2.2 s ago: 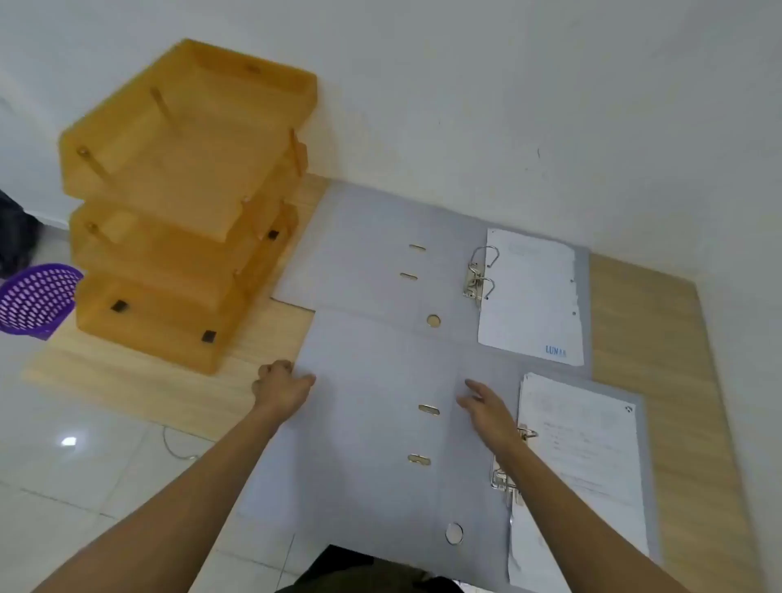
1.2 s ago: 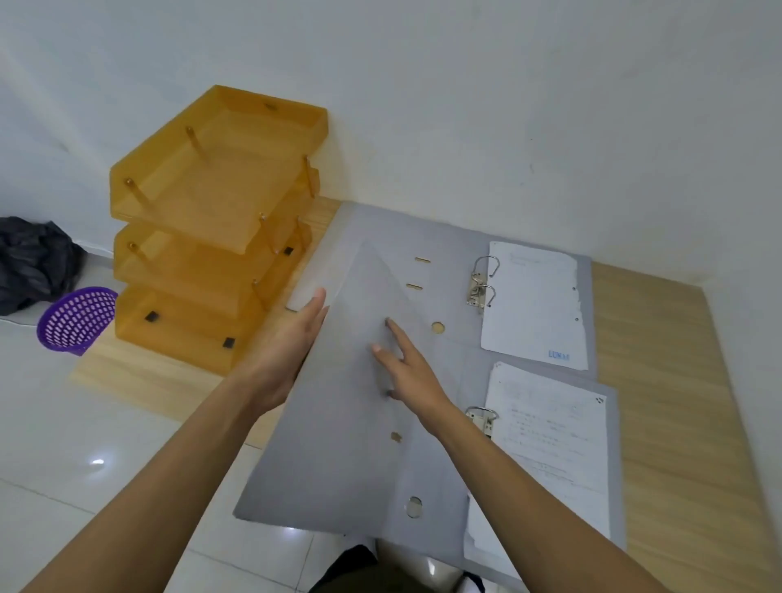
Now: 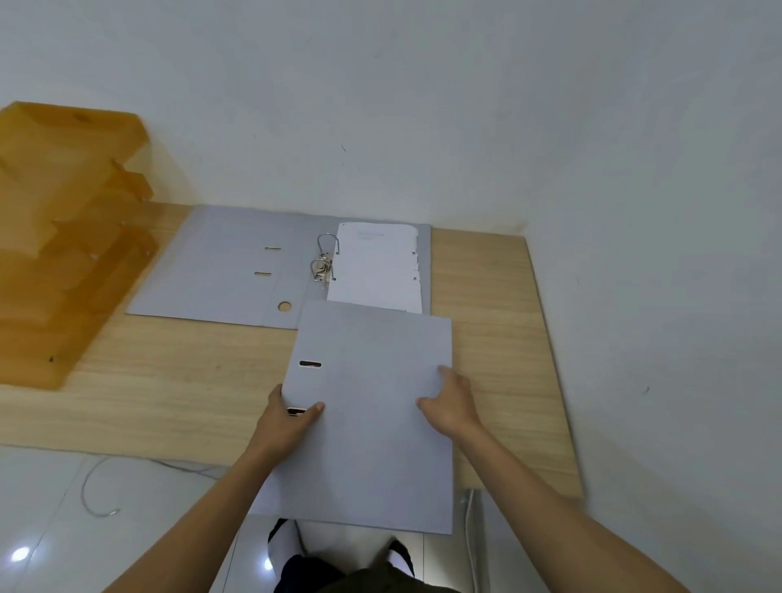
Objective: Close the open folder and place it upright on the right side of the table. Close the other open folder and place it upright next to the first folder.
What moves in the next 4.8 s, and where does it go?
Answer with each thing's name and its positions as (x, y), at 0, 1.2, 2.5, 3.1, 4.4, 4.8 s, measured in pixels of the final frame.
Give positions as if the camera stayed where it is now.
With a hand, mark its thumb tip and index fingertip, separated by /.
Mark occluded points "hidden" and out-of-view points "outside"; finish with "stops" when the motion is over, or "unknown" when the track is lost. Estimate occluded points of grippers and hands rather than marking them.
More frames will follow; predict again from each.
grey lever arch folder: (364, 416) (386, 392) (551, 218) (580, 206) (409, 241) (409, 241)
left hand: (322, 403)/(290, 387) (349, 340)/(373, 361) (538, 285)/(520, 221) (565, 268)/(546, 209) (414, 270)/(417, 251) (265, 281)/(269, 267)
right hand: (419, 400)/(439, 367) (412, 358)/(430, 352) (552, 278)/(559, 252) (576, 275)/(595, 261) (447, 280)/(450, 267) (318, 284)/(318, 274)

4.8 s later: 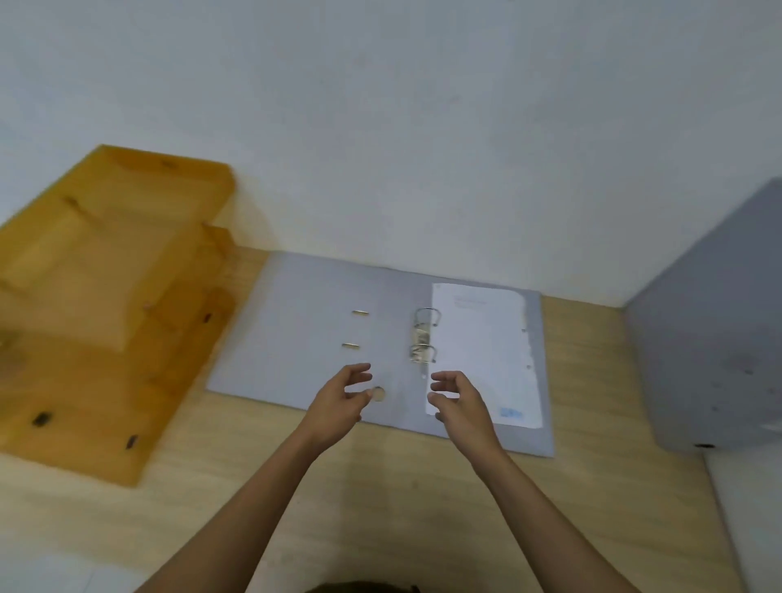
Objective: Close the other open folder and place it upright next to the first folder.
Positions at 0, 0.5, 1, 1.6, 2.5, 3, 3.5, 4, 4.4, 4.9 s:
grey lever arch folder: (389, 346) (393, 349) (402, 390) (373, 404) (440, 388) (461, 403) (460, 406) (479, 396) (524, 365) (633, 362)
left hand: (369, 388)/(369, 364) (250, 399)/(249, 379) (256, 402)/(213, 393) (204, 406)/(207, 385) (439, 370)/(411, 340) (441, 418)/(384, 389) (445, 436)/(403, 411) (443, 373)/(460, 387) (576, 375)/(568, 371) (646, 456)/(629, 364)
right hand: (431, 396)/(430, 380) (312, 370)/(316, 339) (316, 443)/(324, 409) (252, 428)/(276, 391) (479, 369)/(464, 343) (536, 437)/(553, 401) (502, 477)/(502, 428) (522, 391)/(523, 383) (584, 349)/(535, 351) (670, 439)/(684, 373)

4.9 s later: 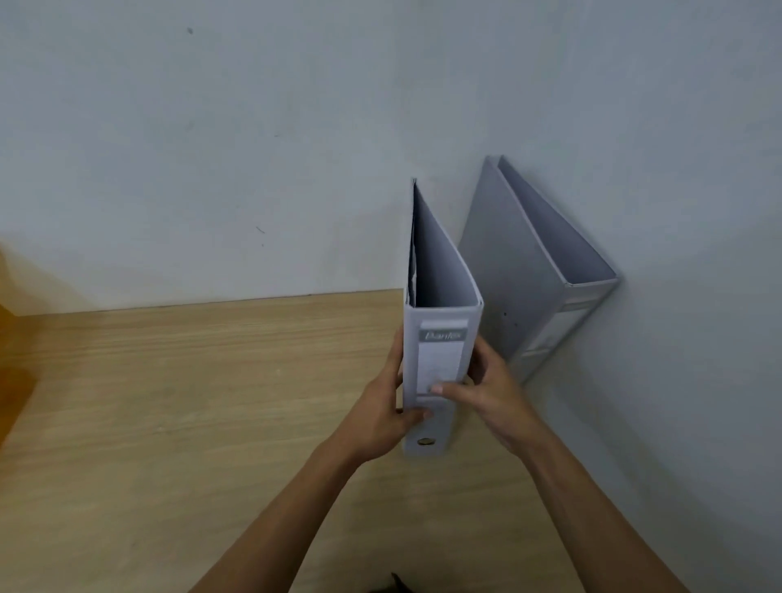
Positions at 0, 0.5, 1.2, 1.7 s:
grey lever arch folder: (436, 330) (479, 309) (499, 283) (502, 281)
left hand: (429, 411)/(408, 334) (480, 385)/(447, 316) (489, 354)/(462, 293) (486, 357)/(466, 287)
right hand: (428, 390)/(440, 331) (497, 373)/(503, 338) (517, 340)/(533, 357) (516, 343)/(512, 356)

